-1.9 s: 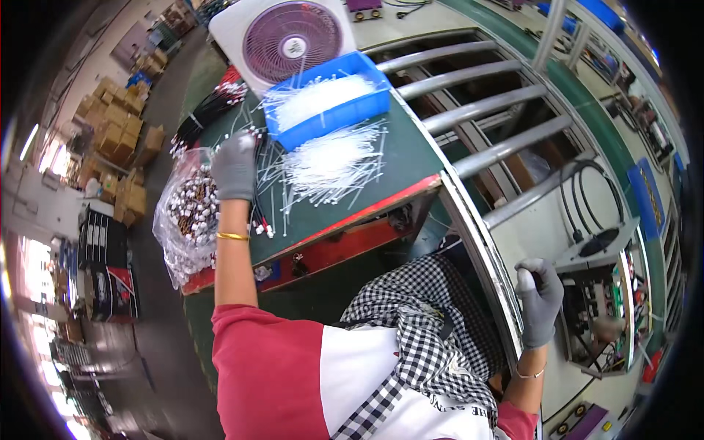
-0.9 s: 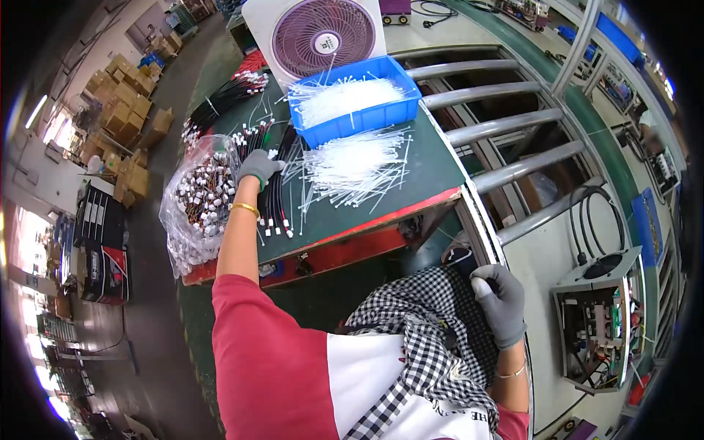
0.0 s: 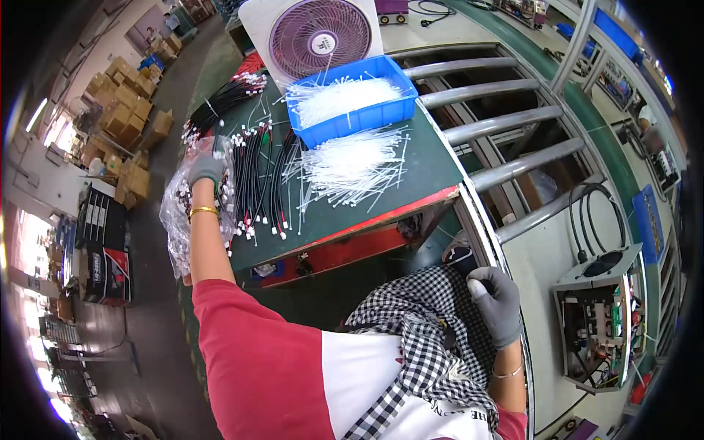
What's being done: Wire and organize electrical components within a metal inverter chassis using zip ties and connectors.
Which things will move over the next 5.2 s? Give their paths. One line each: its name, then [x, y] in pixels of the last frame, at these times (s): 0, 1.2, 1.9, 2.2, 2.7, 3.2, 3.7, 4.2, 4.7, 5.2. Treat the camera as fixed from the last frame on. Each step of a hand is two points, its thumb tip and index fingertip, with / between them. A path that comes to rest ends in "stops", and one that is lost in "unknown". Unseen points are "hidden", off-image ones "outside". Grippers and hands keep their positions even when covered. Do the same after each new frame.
black sleeved cable with white connectors: hidden [583, 294] [571, 386] [572, 381] [563, 380] [562, 379] [567, 368] [580, 374] [607, 421] [619, 406]
twisted multicolored wire with white connectors: hidden [591, 329] [605, 357] [603, 353] [601, 349] [599, 349] [600, 366] stops
small bunch of white zip ties: hidden [557, 310] [569, 310] [568, 309] [564, 312] [563, 312] [558, 371] [569, 363] [603, 320] [611, 304]
left hand: [223, 161]/[211, 158] [570, 331]/[575, 320] [563, 366]/[594, 368] [575, 353]/[593, 356] [570, 353]/[583, 354] [567, 354]/[582, 353] [557, 392]/[558, 390] [578, 375]/[592, 363] [613, 332]/[623, 319] [616, 307]/[632, 303]
right hand: [475, 285]/[475, 281] [590, 340]/[585, 330] [611, 369]/[616, 364] [606, 366]/[611, 362] [600, 363]/[609, 356] [598, 362]/[611, 350] [600, 389]/[613, 377] [581, 385]/[585, 376] [613, 360]/[615, 361] [612, 359]/[615, 356]

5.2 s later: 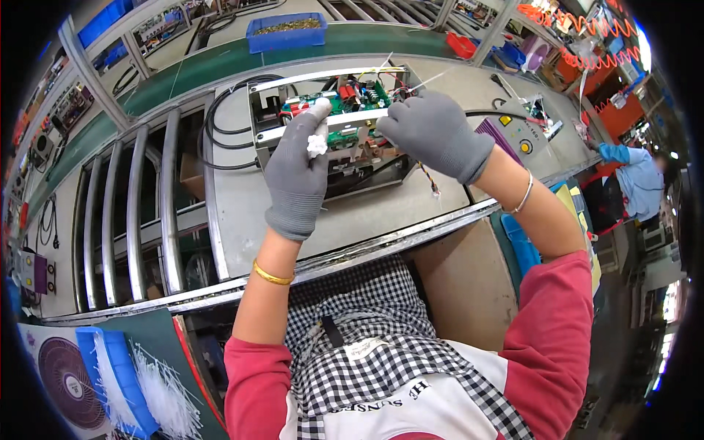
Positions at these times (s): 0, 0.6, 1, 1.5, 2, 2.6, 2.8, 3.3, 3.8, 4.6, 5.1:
black sleeved cable with white connectors: [475, 113] [471, 154] [436, 166] [396, 181] [328, 197] [330, 192] [330, 189] [330, 190] [334, 187] [323, 184] [328, 186]
small bunch of white zip ties: [317, 145] [318, 146] [318, 146] [285, 153] [308, 231] [323, 232] [323, 225] [322, 234] [327, 221] [315, 220] [321, 222]
left hand: [326, 135]/[327, 106] [323, 138]/[333, 111] [318, 147]/[332, 112] [309, 140]/[311, 120] [345, 230]/[341, 221] [331, 229]/[332, 212] [327, 224]/[333, 205] [321, 224]/[327, 211] [331, 214]/[332, 201] [323, 203]/[326, 190] [323, 212]/[330, 199]
right hand: [402, 130]/[399, 126] [395, 141]/[388, 130] [393, 143]/[386, 131] [414, 220]/[407, 206] [333, 233]/[323, 215] [333, 219]/[322, 204] [335, 213]/[326, 195] [332, 207]/[329, 193] [338, 201]/[334, 184] [338, 196]/[330, 199] [336, 189]/[326, 202]

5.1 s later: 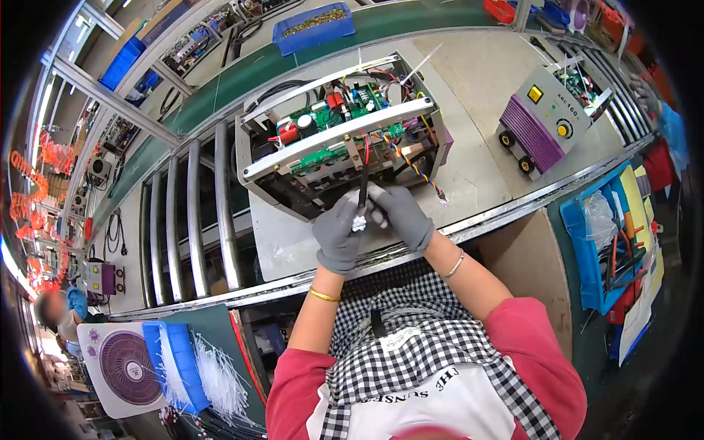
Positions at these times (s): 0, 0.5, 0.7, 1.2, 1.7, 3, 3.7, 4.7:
black sleeved cable with white connectors: [363, 187] [371, 186] [371, 179] [377, 156] [394, 139] [403, 142] [404, 147] [397, 142]
twisted multicolored wire with white connectors: [414, 165] [414, 165] [414, 165] [414, 165] [414, 165] [443, 152] [427, 134] [450, 164]
small bunch of white zip ties: [359, 223] [368, 223] [365, 206] [358, 206] [373, 146] [374, 175] [368, 161] [351, 148]
left hand: [362, 213]/[365, 201] [368, 212]/[373, 196] [362, 204]/[367, 184] [371, 182]/[359, 157] [389, 135]/[360, 114] [393, 161]/[367, 135] [392, 150]/[381, 146] [377, 133]/[389, 138]
right hand: [373, 189]/[365, 202] [380, 182]/[374, 201] [381, 178]/[375, 192] [383, 159]/[386, 150] [394, 150]/[398, 147] [469, 180]/[469, 170] [425, 149]/[420, 143] [412, 149]/[416, 138]

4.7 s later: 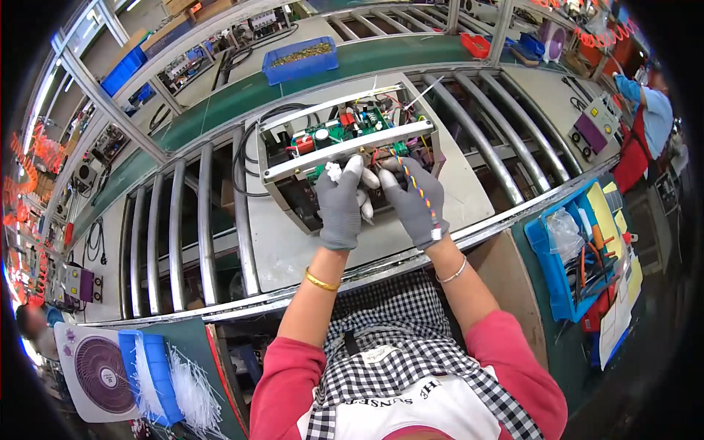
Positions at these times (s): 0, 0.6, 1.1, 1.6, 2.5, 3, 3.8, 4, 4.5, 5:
small bunch of white zip ties: [333, 172] [332, 195] [337, 186] [336, 183] [345, 183] [352, 175] [368, 152] [365, 156] stops
left hand: [357, 159]/[367, 164] [352, 181]/[347, 163] [359, 186]/[359, 179] [363, 173]/[368, 175] [366, 174]/[371, 187] [358, 165]/[354, 145] [367, 155]/[358, 138] [360, 164]/[363, 137] [359, 166]/[359, 138] [367, 161]/[365, 137]
right hand: [387, 175]/[391, 165] [385, 174]/[385, 167] [384, 176]/[383, 169] [385, 186]/[384, 178] [378, 182]/[381, 178] [397, 177]/[388, 173] [384, 173]/[377, 173] [399, 173]/[392, 172] [377, 181]/[389, 175] [378, 182]/[382, 172]

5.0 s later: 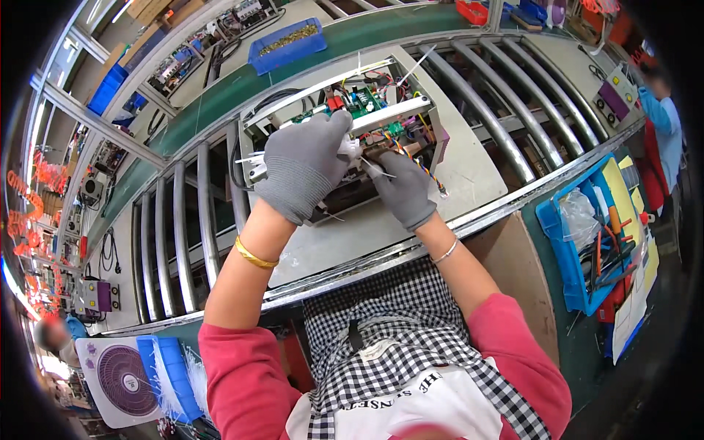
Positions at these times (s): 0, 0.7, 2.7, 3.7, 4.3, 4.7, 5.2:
small bunch of white zip ties: [350, 147] [357, 222] [355, 202] [358, 193] [352, 192] [353, 195] [356, 226]
left hand: [352, 149]/[346, 122] [379, 226]/[387, 221] [373, 195]/[382, 215] [370, 181]/[378, 195] [369, 183]/[374, 204] [370, 192]/[373, 215] [362, 192]/[366, 203]
right hand: [370, 168]/[373, 156] [390, 208]/[384, 195] [413, 156]/[418, 150] [390, 162]/[394, 148] [391, 171]/[395, 167] [385, 179]/[392, 171] [382, 183]/[387, 174]

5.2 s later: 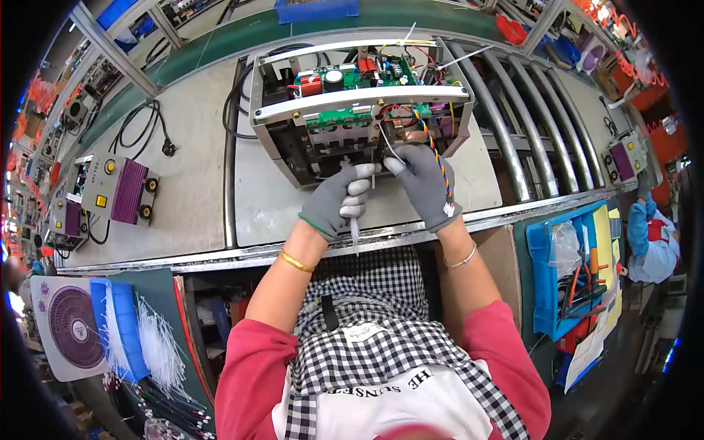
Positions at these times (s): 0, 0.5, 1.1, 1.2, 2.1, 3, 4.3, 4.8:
small bunch of white zip ties: [352, 198] [368, 197] [364, 192] [362, 193] [378, 171] [375, 157] [391, 155] [409, 137]
left hand: [367, 165]/[369, 177] [366, 156]/[368, 171] [380, 163]/[378, 179] [373, 160]/[374, 173] [371, 171]/[386, 159] [369, 162]/[386, 144] [393, 160]/[389, 149] [404, 144]/[395, 145]
right hand: [393, 161]/[399, 153] [393, 164]/[397, 159] [394, 171]/[393, 162] [391, 176]/[391, 167] [387, 173]/[386, 170] [375, 167]/[376, 161] [418, 142]/[413, 148] [410, 144]/[413, 149]

